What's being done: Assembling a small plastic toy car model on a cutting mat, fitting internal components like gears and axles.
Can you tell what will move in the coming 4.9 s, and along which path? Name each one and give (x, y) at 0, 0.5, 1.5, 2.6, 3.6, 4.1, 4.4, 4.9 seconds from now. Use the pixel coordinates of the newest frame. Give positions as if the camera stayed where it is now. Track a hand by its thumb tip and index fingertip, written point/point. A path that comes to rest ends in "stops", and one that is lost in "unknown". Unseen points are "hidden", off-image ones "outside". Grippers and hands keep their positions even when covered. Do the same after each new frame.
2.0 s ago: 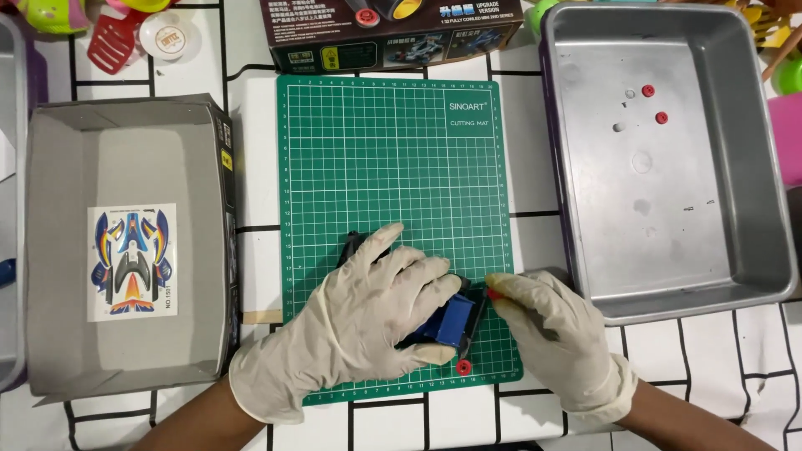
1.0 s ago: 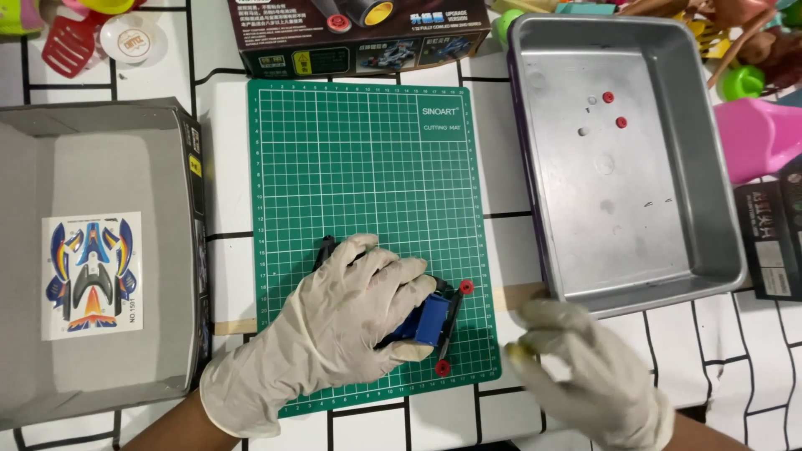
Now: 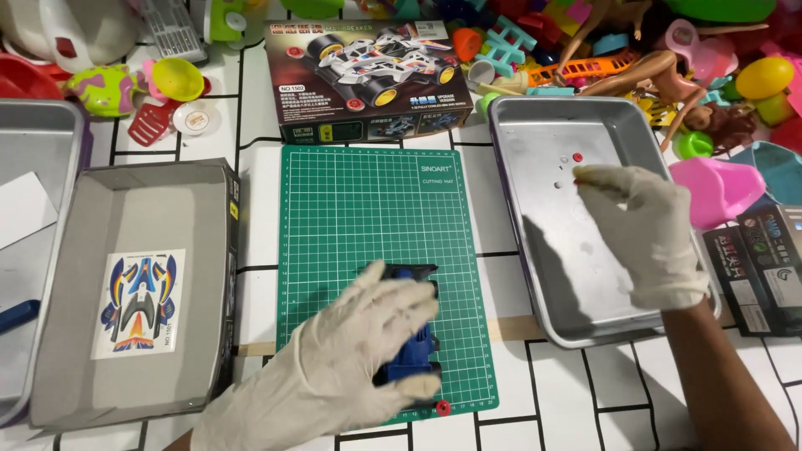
blue and black toy car: (406, 336) (403, 355) (404, 355) (401, 334) (394, 349) (394, 348) (393, 349) (386, 342)
small red guide roller: (442, 407) (441, 433) (440, 429) (394, 428) hidden hidden hidden hidden
small red guide roller: (578, 182) (444, 287) (440, 286) (455, 297) (450, 387) stops
small red guide roller: (578, 157) (578, 157) (578, 157) hidden hidden (443, 303) stops
left hand: (433, 389)/(437, 310) (426, 374)/(408, 273) (425, 375)/(411, 282) (434, 350)/(382, 329) (381, 380)/(373, 347) (387, 384)/(374, 341) (398, 389)/(373, 351) (398, 384)/(381, 342)
right hand: (585, 189)/(582, 169) (448, 296)/(444, 273) (450, 296)/(443, 271) (600, 159)/(589, 154) (456, 310)/(448, 299) (450, 309)/(444, 288) (470, 317)/(452, 308) (629, 235)/(625, 212)

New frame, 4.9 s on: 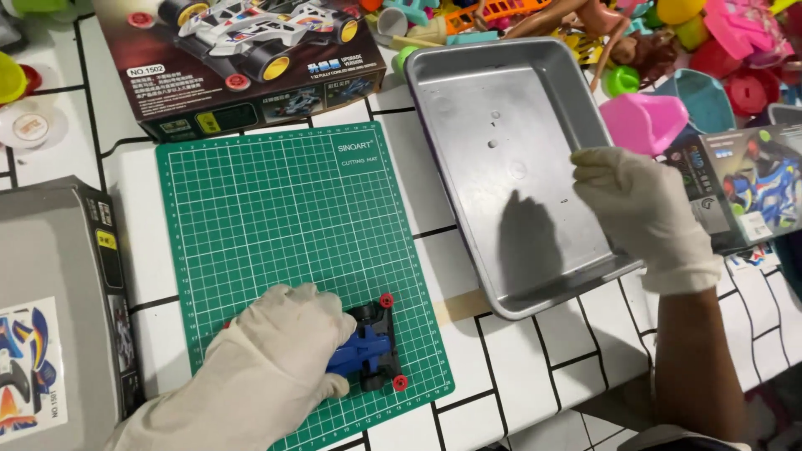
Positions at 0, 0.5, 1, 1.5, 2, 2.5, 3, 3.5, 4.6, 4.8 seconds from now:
small red guide roller: (400, 382) (397, 382) (399, 387) (387, 400) (384, 399) (380, 399) stops
small red guide roller: (386, 301) (384, 302) (392, 304) (376, 313) (355, 314) (345, 317) (343, 317) (327, 324) (334, 321) (336, 321)
tiny metal screw: (564, 200) (562, 194) (482, 242) (377, 304) (368, 310) (363, 312) (365, 313) hidden (363, 313) hidden
left hand: (347, 396)/(322, 354) (345, 395)/(322, 351) (341, 393)/(318, 354) (337, 408)/(302, 361) (314, 415)/(306, 369) (310, 383)/(305, 361) (308, 384)/(303, 364) (304, 412)/(306, 377) (317, 396)/(308, 372) (318, 403)/(308, 375)
right hand: (567, 192)/(561, 167) (567, 198)/(564, 178) (529, 219)/(548, 181) (388, 312)/(389, 298) (384, 312)/(382, 305) (384, 311)/(378, 299) (386, 313)/(383, 319) (383, 313)/(372, 316) (392, 310)/(379, 307) (382, 312)/(368, 309)

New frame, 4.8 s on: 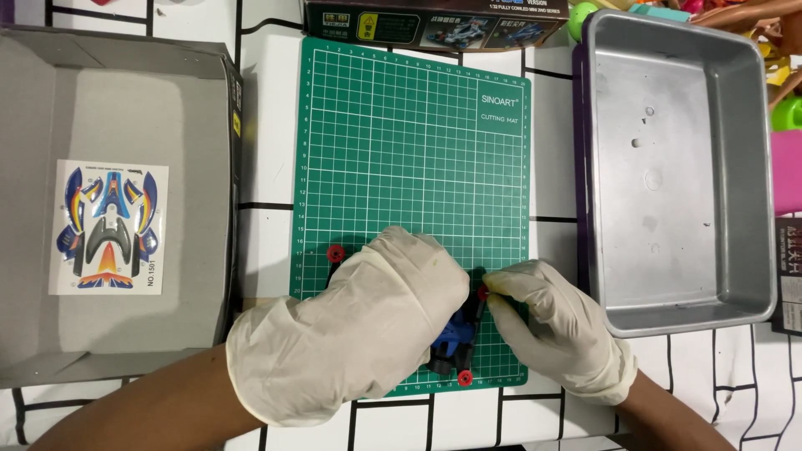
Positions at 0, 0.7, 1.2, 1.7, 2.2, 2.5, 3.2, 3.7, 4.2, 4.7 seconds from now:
left hand: (402, 359)/(401, 330) (399, 358)/(407, 323) (393, 370)/(402, 332) (392, 349)/(400, 312) (399, 361)/(401, 328) (386, 356)/(402, 326) (392, 347)/(404, 323) (414, 359)/(400, 325) (391, 353)/(403, 327) (377, 353)/(405, 331)
right hand: (499, 293)/(495, 286) (498, 286)/(490, 288) (497, 289)/(490, 286) (493, 289)/(484, 289) (498, 290)/(489, 288) (493, 290)/(486, 285) (491, 292)/(480, 285) (492, 289)/(511, 289) (505, 276)/(530, 290) (496, 286)/(485, 287)

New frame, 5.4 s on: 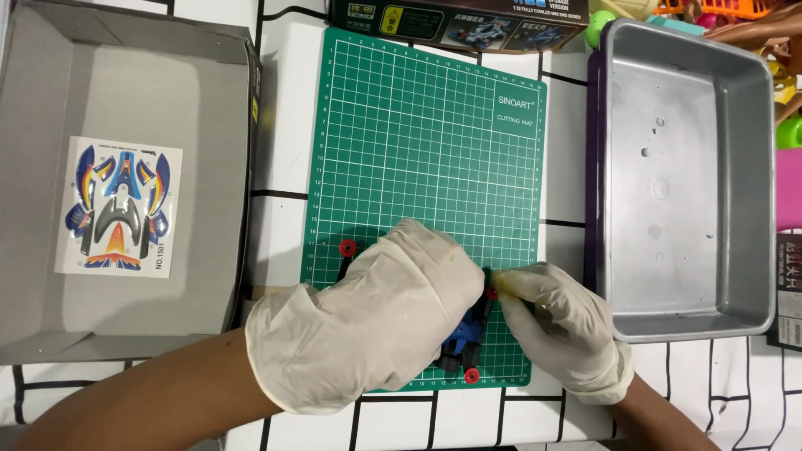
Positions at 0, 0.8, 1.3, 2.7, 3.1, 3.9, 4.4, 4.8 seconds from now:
left hand: (396, 334)/(419, 323) (390, 344)/(417, 330) (395, 343)/(419, 327) (391, 344)/(416, 331) (399, 347)/(414, 327) (405, 358)/(410, 328) (419, 364)/(405, 321) (416, 356)/(413, 312)
right hand: (508, 281)/(516, 280) (514, 284)/(570, 280) (514, 287)/(567, 278) (509, 287)/(504, 292) (507, 287)/(506, 284) (507, 294)/(503, 297) (512, 292)/(505, 288) (508, 290)/(503, 284)

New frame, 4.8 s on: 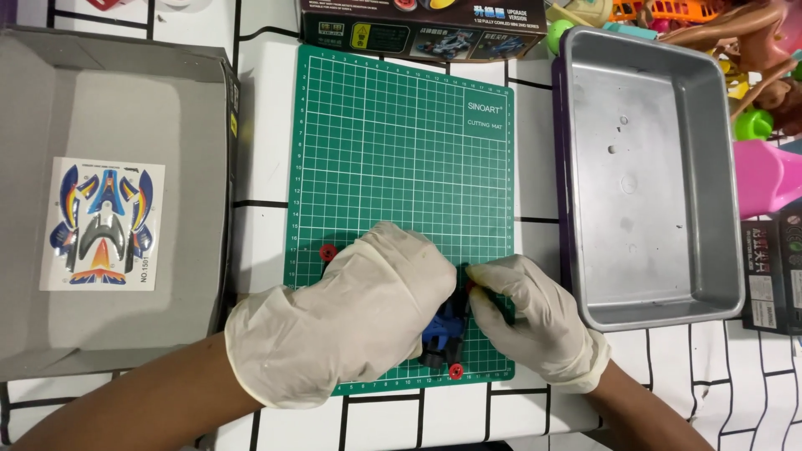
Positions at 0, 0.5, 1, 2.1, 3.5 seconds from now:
blue and black toy car: (409, 316) (407, 315) (407, 316) (407, 315) (412, 292)
small red guide roller: (456, 371) (452, 372) (453, 372) (453, 371) (476, 331)
small red guide roller: (471, 286) (467, 288) hidden (466, 290) (464, 249)
tiny metal screw: hidden (466, 285) hidden hidden (464, 246)
left hand: (399, 354)/(393, 311) (401, 347)/(389, 322) (395, 352)/(389, 320) (397, 352)/(391, 324) (432, 340)/(409, 287)
right hand: (481, 284)/(475, 277) (485, 281)/(476, 283) (479, 286)/(468, 279) (480, 287)/(475, 291) (737, 214)/(739, 195)

